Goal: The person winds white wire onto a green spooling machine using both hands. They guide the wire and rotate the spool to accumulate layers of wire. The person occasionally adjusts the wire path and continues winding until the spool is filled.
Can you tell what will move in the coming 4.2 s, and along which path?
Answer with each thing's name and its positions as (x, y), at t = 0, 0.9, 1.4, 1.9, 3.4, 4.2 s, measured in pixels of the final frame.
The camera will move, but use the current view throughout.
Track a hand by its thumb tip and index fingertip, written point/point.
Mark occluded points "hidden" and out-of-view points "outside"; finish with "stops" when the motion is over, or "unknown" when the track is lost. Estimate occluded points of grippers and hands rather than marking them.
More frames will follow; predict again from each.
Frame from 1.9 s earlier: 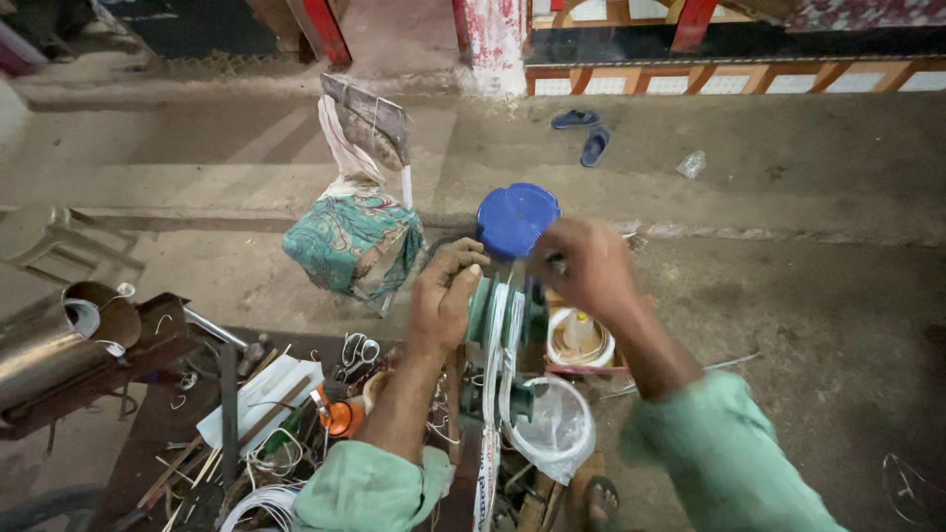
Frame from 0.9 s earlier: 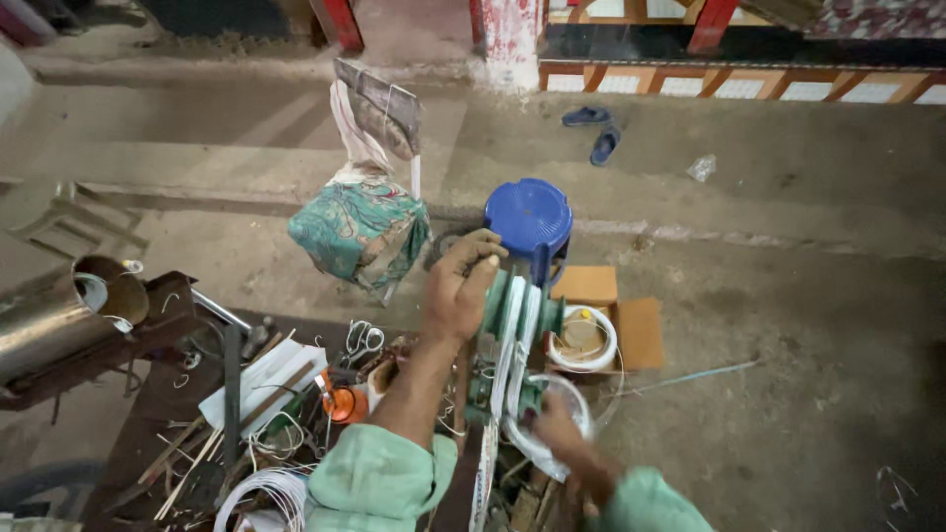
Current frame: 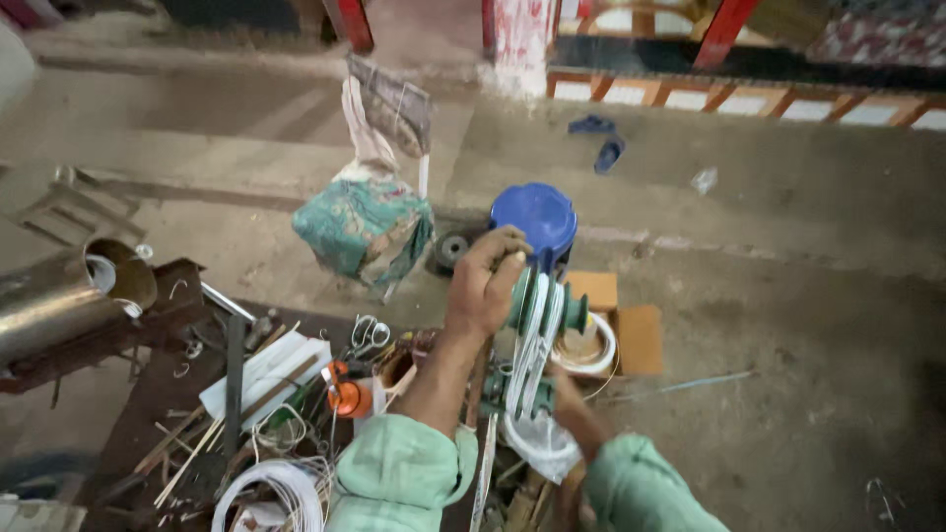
white wire: (531, 328) (522, 327) (524, 325) (516, 309) stops
left hand: (517, 260)/(524, 253) (509, 251)/(520, 249) (499, 254)/(509, 236) stops
right hand: (523, 376)/(525, 360) (485, 457)/(485, 447) (533, 278)/(545, 278) (557, 333)/(547, 316) (539, 241)/(563, 222) (527, 191)/(556, 152)

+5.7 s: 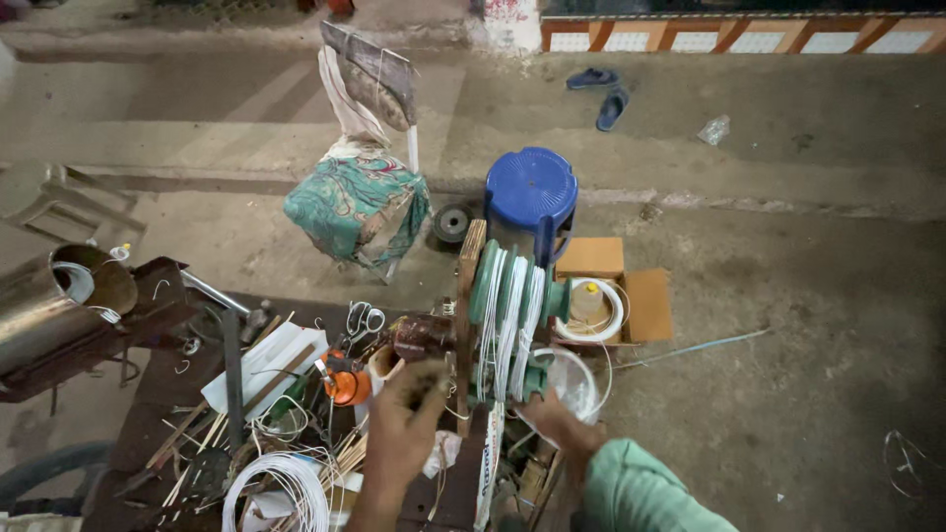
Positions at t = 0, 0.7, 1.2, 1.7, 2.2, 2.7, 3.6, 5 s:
left hand: (442, 387)/(442, 369) (464, 375)/(453, 339) (458, 368)/(451, 345) (457, 370)/(454, 331) (463, 372)/(459, 329) (468, 375)/(458, 348) (546, 418)/(545, 398) (477, 429)/(452, 377)
right hand: (509, 370)/(500, 376) (535, 209)/(559, 200) (486, 461)/(487, 454) (521, 308)/(532, 305) (529, 324)/(514, 303) (511, 241)/(544, 225) (512, 253)/(530, 251) (495, 429)/(494, 428)

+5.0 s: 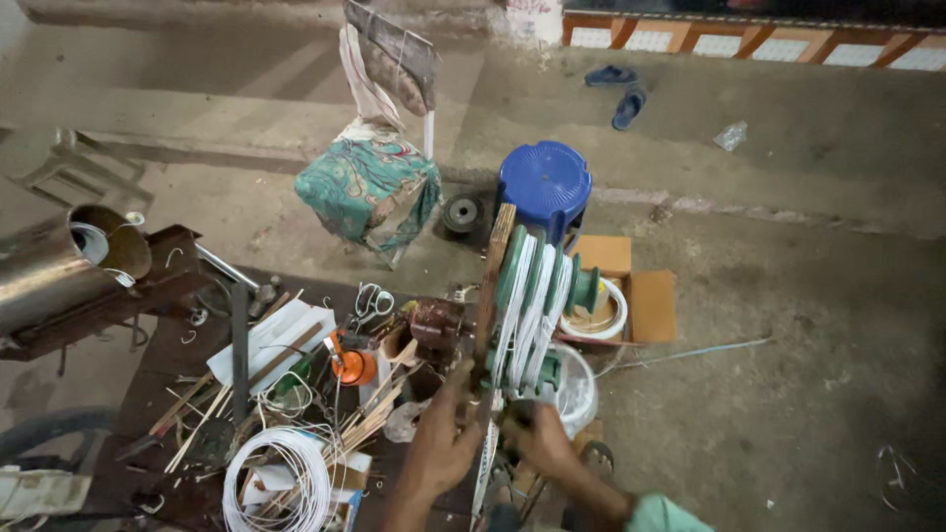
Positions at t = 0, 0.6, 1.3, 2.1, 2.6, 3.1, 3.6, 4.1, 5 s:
left hand: (486, 414)/(463, 362) (479, 429)/(461, 368) (471, 434)/(462, 365) (465, 434)/(461, 362) (469, 423)/(466, 362) (464, 437)/(461, 365) (465, 434)/(461, 365) (477, 423)/(464, 361) (465, 434)/(461, 367)
right hand: (501, 416)/(500, 416) (540, 274)/(541, 266) (543, 265)/(544, 261) (552, 246)/(559, 240) (521, 367)/(519, 361) (514, 389)/(509, 385) (556, 225)/(568, 226) (522, 387)/(512, 378) (564, 226)/(576, 217)

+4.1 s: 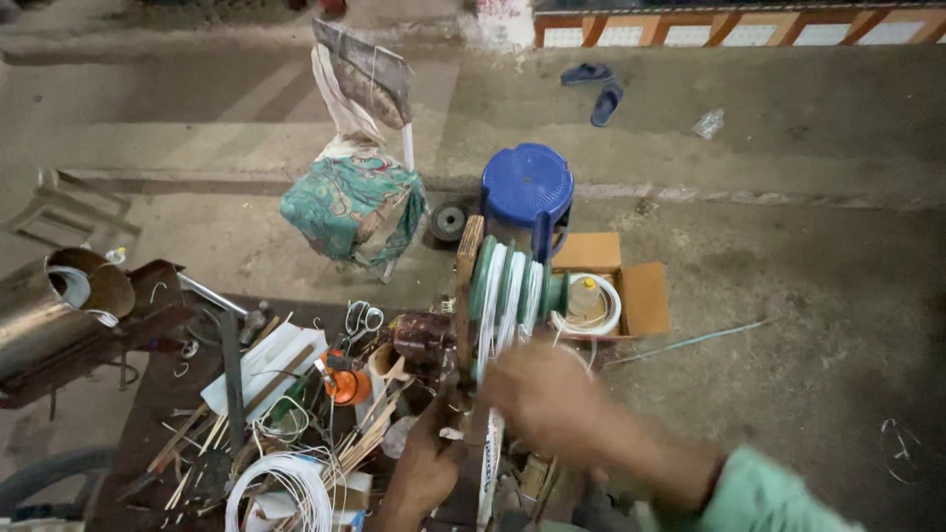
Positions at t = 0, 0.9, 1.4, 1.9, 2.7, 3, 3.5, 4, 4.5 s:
left hand: (470, 435)/(452, 373) (459, 446)/(450, 379) (461, 442)/(452, 374) (466, 445)/(450, 375) (456, 448)/(452, 378) (458, 437)/(454, 373) stops
right hand: (508, 396)/(498, 388) (539, 232)/(551, 222) (500, 444)/(494, 430) (513, 352)/(519, 345) (504, 410)/(512, 395) (510, 341)/(510, 336) (492, 436)/(494, 436) (563, 222)/(539, 230) (511, 355)/(510, 353)

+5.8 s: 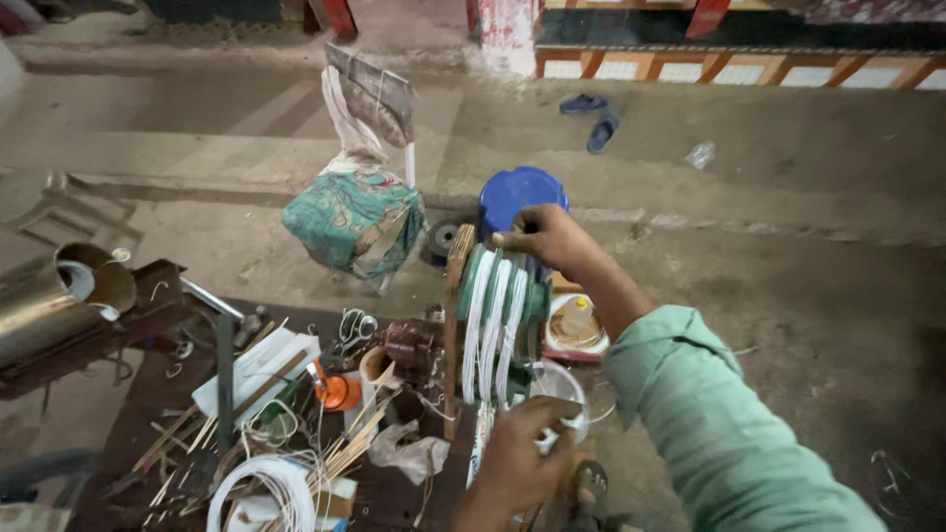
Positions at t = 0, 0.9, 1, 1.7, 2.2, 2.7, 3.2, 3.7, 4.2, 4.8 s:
left hand: (569, 434)/(575, 408) (438, 383)/(421, 334) (438, 382)/(422, 336) (442, 398)/(435, 351) stops
right hand: (497, 240)/(519, 246) (487, 434)/(483, 419) (480, 387)/(487, 377) (474, 458)/(471, 450) (512, 301)/(512, 310) (515, 267)/(528, 257) (469, 454)/(478, 449) (515, 338)/(516, 324) (521, 260)/(536, 250) (492, 397)/(488, 386)

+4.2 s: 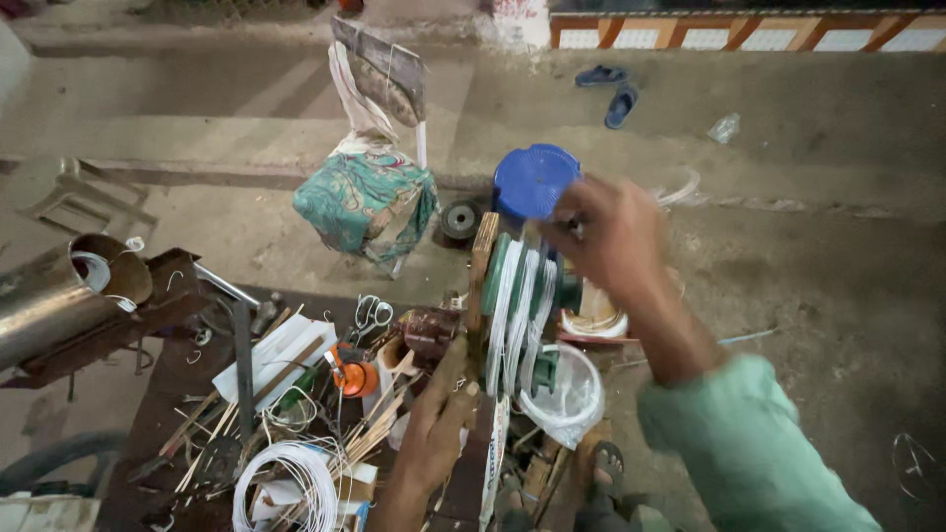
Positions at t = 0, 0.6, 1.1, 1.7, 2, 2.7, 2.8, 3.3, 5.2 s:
right hand: (547, 247)/(563, 237) (517, 390)/(514, 379) (521, 385)/(518, 378) (551, 235)/(559, 225) (509, 404)/(511, 382) (519, 370)/(526, 351) (502, 420)/(504, 412) (541, 248)/(550, 241) (506, 424)/(507, 419)

